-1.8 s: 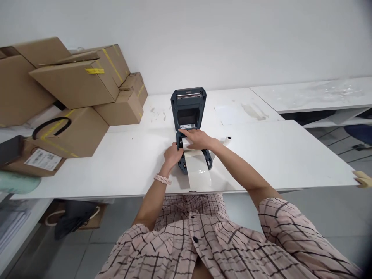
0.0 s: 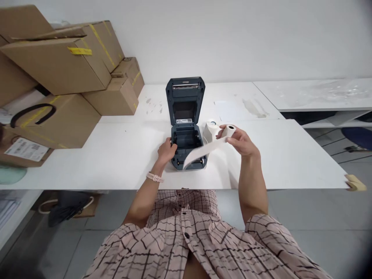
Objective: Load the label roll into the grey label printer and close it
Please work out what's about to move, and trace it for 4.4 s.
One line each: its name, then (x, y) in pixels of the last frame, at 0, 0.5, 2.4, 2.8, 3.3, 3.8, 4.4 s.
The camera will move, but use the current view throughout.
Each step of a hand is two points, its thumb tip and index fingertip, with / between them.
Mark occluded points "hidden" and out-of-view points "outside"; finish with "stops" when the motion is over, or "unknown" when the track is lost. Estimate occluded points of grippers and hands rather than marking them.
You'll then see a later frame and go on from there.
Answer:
grey label printer: (187, 127) (187, 127) (187, 127) (188, 139) (187, 143) stops
small white paper roll: (229, 132) (185, 146) (187, 147) (187, 147) hidden hidden hidden
left hand: (173, 144)/(174, 140) (174, 144)/(175, 140) (177, 149)/(174, 143) (160, 155)/(162, 148) (183, 150)/(171, 139) unknown
right hand: (222, 139)/(215, 129) (187, 148)/(177, 144) (210, 98)/(207, 79) (209, 121)/(197, 116) (200, 153)/(192, 144) (200, 153)/(198, 139) (193, 158)/(190, 145)

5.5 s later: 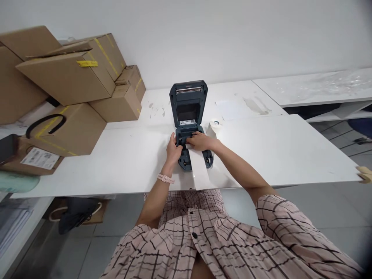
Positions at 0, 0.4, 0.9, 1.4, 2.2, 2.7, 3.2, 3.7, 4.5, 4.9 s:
grey label printer: (190, 128) (190, 128) (189, 128) (191, 128) (190, 128) (190, 126) (190, 127) (191, 127) (193, 144) (193, 144)
large white label roll: (214, 129) (214, 129) (214, 129) (215, 126) (190, 142) (189, 140) (190, 140) (192, 141) hidden hidden
small white paper roll: (192, 144) (207, 151) (229, 142) stops
left hand: (184, 146)/(175, 131) (182, 147)/(174, 132) (181, 147)/(174, 133) (181, 146)/(172, 132) (181, 147)/(173, 133) (182, 144)/(175, 133) (188, 148)/(179, 138) (196, 161)/(198, 154) (179, 156)/(165, 145) (186, 154)/(173, 147)
right hand: (192, 145)/(189, 146) (212, 153)/(200, 147) (230, 147)/(230, 138) (213, 131)/(212, 121) (188, 149)/(182, 138) (189, 171)/(185, 157) (188, 172)/(187, 159) (209, 126)/(205, 124) (206, 151)/(201, 149) (204, 153)/(208, 141)

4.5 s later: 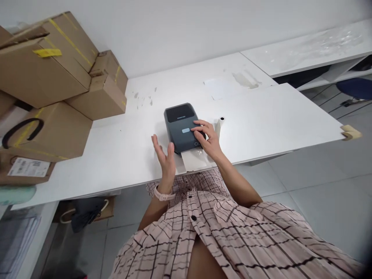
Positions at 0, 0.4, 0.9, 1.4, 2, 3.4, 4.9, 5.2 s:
grey label printer: (183, 128) (183, 129) (183, 129) (183, 129) (184, 129) (180, 113) stops
large white label roll: hidden hidden hidden hidden hidden (180, 125) (204, 108) (204, 108)
small white paper roll: (221, 121) (221, 121) (221, 121) (221, 121) (221, 121) (221, 121) (213, 116) (181, 128)
left hand: (170, 142)/(155, 133) (177, 140)/(165, 136) (185, 158)/(183, 165) (192, 157)/(190, 163) (168, 147)/(167, 140) (172, 133)/(172, 131) stops
right hand: (195, 132)/(191, 132) (195, 135)/(199, 124) (196, 134)/(199, 123) (190, 140)/(185, 132) (202, 140)/(204, 127) (178, 134)/(168, 118) (212, 122)/(206, 115) (181, 130)/(172, 123)

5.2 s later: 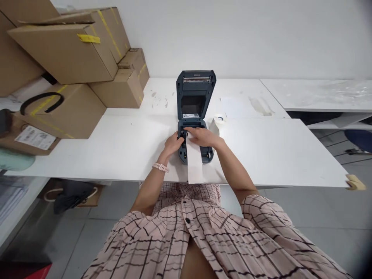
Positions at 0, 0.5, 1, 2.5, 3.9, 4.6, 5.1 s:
grey label printer: (195, 120) (194, 120) (194, 119) (194, 137) (197, 137) (194, 121) (194, 120)
left hand: (181, 138)/(183, 136) (182, 139)/(183, 133) (188, 135)/(182, 131) (187, 145)/(178, 135) (177, 154)/(177, 143) (186, 138)/(179, 125) (181, 138)/(174, 125)
right hand: (191, 138)/(184, 129) (193, 179)/(189, 155) (199, 164)/(190, 156) (205, 145)/(197, 137) (212, 155)/(217, 141) (196, 120)/(190, 115) (191, 138)/(185, 138)

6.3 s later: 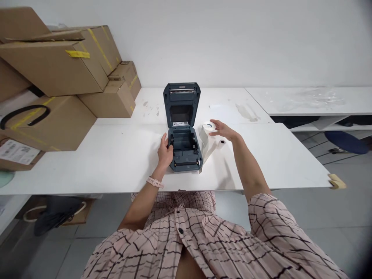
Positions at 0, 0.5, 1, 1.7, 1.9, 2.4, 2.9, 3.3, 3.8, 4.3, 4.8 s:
grey label printer: (184, 129) (183, 129) (184, 129) (184, 128) (184, 128) (183, 129) (185, 145) stops
large white label roll: (208, 130) (189, 131) (183, 143) stops
left hand: (172, 145)/(166, 133) (171, 146)/(166, 134) (172, 146)/(166, 134) (174, 143)/(170, 135) (174, 144)/(169, 136) (182, 167)/(172, 154) (167, 156)/(159, 146) (176, 156)/(165, 145) (176, 158)/(168, 147) (191, 178)/(184, 187) (167, 163)/(167, 154)
right hand: (210, 135)/(210, 122) (188, 138)/(184, 124) (179, 149)/(175, 139) (176, 177)/(177, 162) (177, 179)/(176, 163) (202, 76)/(192, 76) (197, 153)/(193, 148) (195, 156)/(202, 141) (196, 158)/(192, 144) (196, 157)/(187, 151) (187, 164)/(189, 152)

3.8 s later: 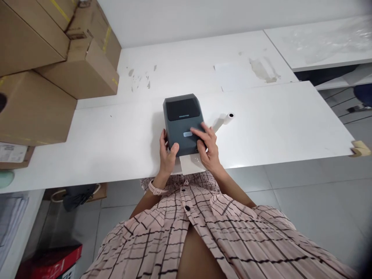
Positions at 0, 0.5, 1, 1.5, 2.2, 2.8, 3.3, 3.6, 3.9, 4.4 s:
grey label printer: (184, 124) (184, 126) (184, 127) (185, 128) (184, 121) (182, 105) stops
large white label roll: (182, 124) (182, 124) (182, 124) (182, 124) (182, 124) (180, 121) (197, 114) (211, 100) (208, 104) (209, 108)
left hand: (176, 144)/(165, 130) (195, 165)/(188, 174) (166, 151)/(164, 139) (170, 152)/(164, 137) (160, 127)/(156, 112) (171, 128)/(170, 122) stops
right hand: (199, 142)/(194, 125) (200, 141)/(188, 134) (190, 150)/(191, 136) (205, 147)/(216, 127) (224, 117)/(227, 87) (182, 125)/(168, 107) (199, 122)/(185, 79) (211, 102)/(207, 76) (208, 107)/(207, 83) (224, 121)/(217, 110)

